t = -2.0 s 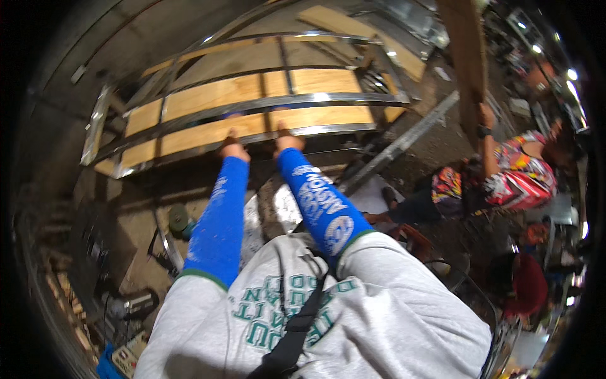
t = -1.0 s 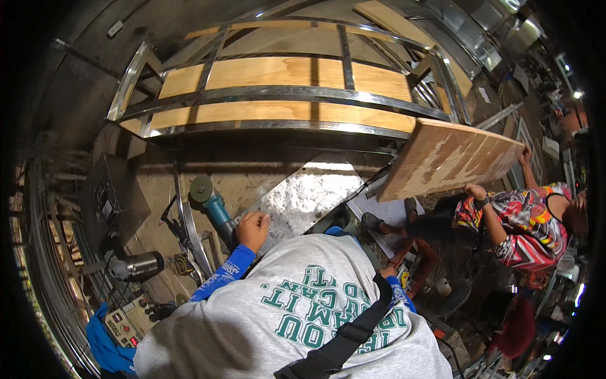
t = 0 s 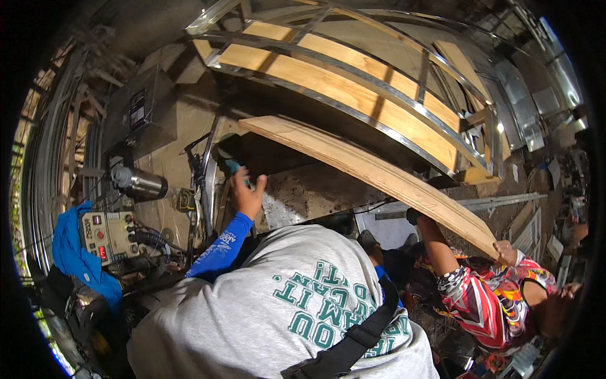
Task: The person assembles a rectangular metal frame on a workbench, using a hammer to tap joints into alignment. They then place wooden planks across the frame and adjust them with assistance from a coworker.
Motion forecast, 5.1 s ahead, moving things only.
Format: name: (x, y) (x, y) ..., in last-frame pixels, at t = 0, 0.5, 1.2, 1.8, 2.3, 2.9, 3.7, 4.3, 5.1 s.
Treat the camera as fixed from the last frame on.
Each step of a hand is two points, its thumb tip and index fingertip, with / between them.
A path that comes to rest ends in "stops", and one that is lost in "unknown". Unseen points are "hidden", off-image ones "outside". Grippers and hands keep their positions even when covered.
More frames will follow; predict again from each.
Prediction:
plywood board with dark brown face: (379, 175) (358, 164) (313, 158) (324, 145) (315, 136) (317, 158) (323, 129) (340, 111) (362, 78)
left hand: (260, 178)/(244, 168) (284, 132)/(282, 129) (248, 123)/(247, 118) (229, 94)/(224, 102) (244, 92)/(244, 97) (266, 132)/(271, 129) (306, 122)/(307, 117) (326, 118)/(325, 113) (347, 98)/(349, 96)
right hand: (353, 240)/(359, 239) (360, 240)/(366, 238) (371, 202)/(378, 181) (367, 173)/(371, 167) (359, 143)/(370, 147) (353, 189)/(361, 183) (405, 180)/(399, 180) (418, 168)/(418, 151) (428, 166)/(429, 163)

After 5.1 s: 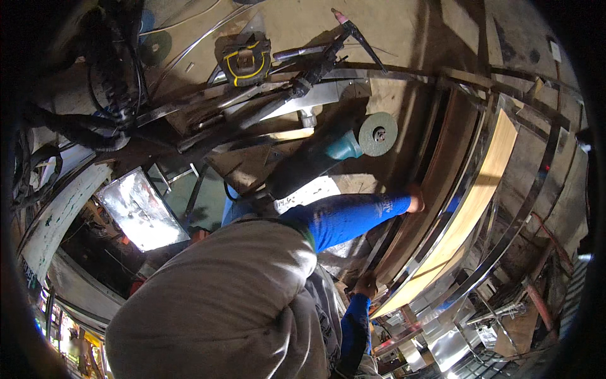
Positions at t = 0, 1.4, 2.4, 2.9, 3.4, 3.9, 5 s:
plywood board with dark brown face: (431, 194) (385, 216) (393, 234) (393, 234) (389, 191) (383, 152) (383, 152)
left hand: (420, 207)/(421, 205) (402, 146)/(396, 139) (316, 256)/(326, 246) (359, 212)/(387, 205) (374, 199)/(390, 181) (260, 261)/(272, 247) (293, 284)/(303, 270)
right hand: (369, 276)/(369, 272) (352, 248)/(350, 246) (346, 266)/(349, 264) (256, 267)/(256, 263) (238, 275)/(237, 272) (217, 274)/(216, 272) (248, 283)/(249, 281)

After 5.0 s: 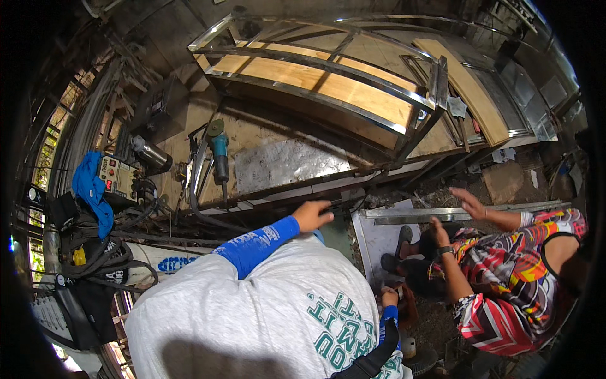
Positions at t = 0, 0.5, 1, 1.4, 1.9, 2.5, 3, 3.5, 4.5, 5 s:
light plywood board: (312, 76) (312, 76) (312, 76) (303, 77) (290, 79) (293, 79) (280, 68) (279, 67) (282, 67) (305, 84)
left hand: (329, 216)/(327, 203) (269, 83)/(272, 95) (273, 80)/(272, 92) (221, 79)/(222, 90) (224, 76)/(225, 84) (235, 78)/(233, 90) (238, 79)/(238, 89) (237, 74)/(238, 86) (238, 75)/(239, 84) (230, 78)/(233, 84)
right hand: (381, 287)/(381, 286) (345, 241)/(348, 236) (325, 186)/(327, 178) (291, 108)/(286, 90) (283, 103)/(279, 85) (264, 78)/(266, 81) (224, 30)/(229, 36) (232, 34)/(232, 40) (227, 48)/(230, 52) (238, 116)/(246, 120)

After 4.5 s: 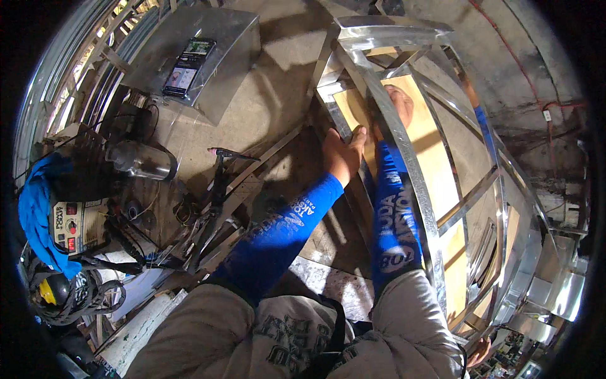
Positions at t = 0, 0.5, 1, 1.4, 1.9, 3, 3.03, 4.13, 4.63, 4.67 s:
light plywood board: (421, 180) (408, 186) (412, 192) (417, 192) (419, 201) (414, 198) (415, 199) (417, 198) stops
left hand: (368, 130)/(355, 136) (350, 107)/(342, 106) (390, 218)/(384, 216) (397, 225)/(396, 216) (407, 227)/(407, 230) (394, 261)/(398, 259) (393, 263)/(397, 260) (401, 251)/(397, 251) stops
right hand: (402, 85)/(397, 96) (323, 244)/(327, 248) (320, 297)/(323, 296) (318, 313)/(319, 314) (319, 320)/(321, 319) (317, 321)/(318, 321) (317, 322)/(318, 322) (315, 325)/(316, 325) stops

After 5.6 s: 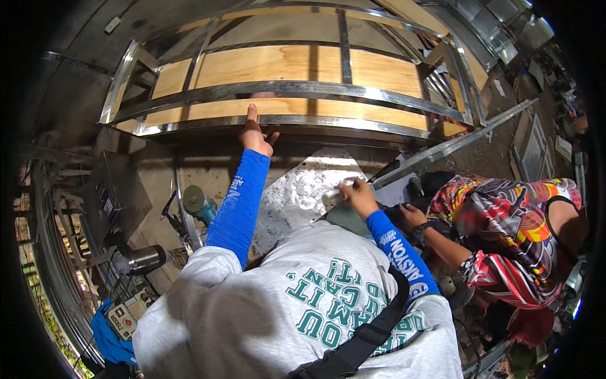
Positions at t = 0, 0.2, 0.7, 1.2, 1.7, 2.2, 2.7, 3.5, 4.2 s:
light plywood board: (289, 79) (287, 79) (277, 80) (279, 79) (285, 80) (289, 80) (304, 82) (305, 77) (268, 76)
left hand: (253, 104)/(260, 113) (242, 104)/(247, 111) (244, 105)/(245, 112) (244, 105)/(244, 112) (225, 111)/(235, 113) (224, 116)/(225, 116) (234, 113)/(240, 110) (233, 112)/(238, 114) (270, 113)/(267, 123)
right hand: (341, 184)/(344, 186) (347, 128)/(342, 131) (346, 110)/(346, 112) (347, 111)/(346, 113) (357, 115)/(351, 114) (366, 119)/(367, 118) (315, 116)/(319, 113) (312, 115)/(319, 112) (298, 114)/(299, 120)

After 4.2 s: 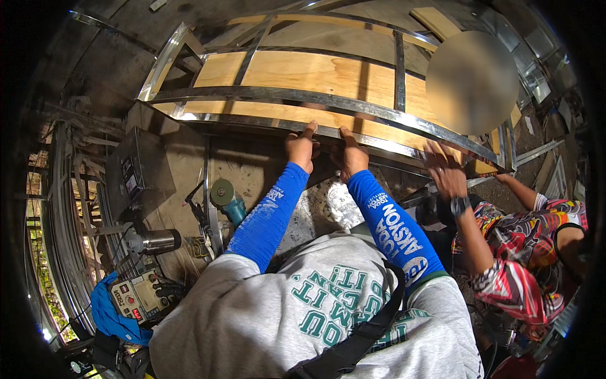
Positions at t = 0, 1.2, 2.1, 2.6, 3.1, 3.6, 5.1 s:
plywood board with dark brown face: (308, 140) (308, 140) (308, 140) (308, 140) (308, 140) (308, 140) (327, 159)
light plywood board: (317, 85) (341, 82) (337, 92) (342, 92) (350, 91) (348, 89) (352, 94)
rectangular steel frame: (317, 99) (317, 99) (317, 99) (317, 99) (317, 99) (317, 99) (339, 123)
left hand: (314, 122)/(309, 131) (327, 119)/(322, 128) (310, 123)/(309, 133) (312, 124)/(311, 134) (309, 120)/(313, 125) (304, 122)/(306, 124) (313, 101)/(310, 92)
right hand: (342, 128)/(340, 133) (373, 232)/(377, 233) (380, 239)/(386, 238) (382, 250)/(386, 250) (386, 246)/(390, 250) (384, 239)/(388, 238) (432, 183)/(445, 184)

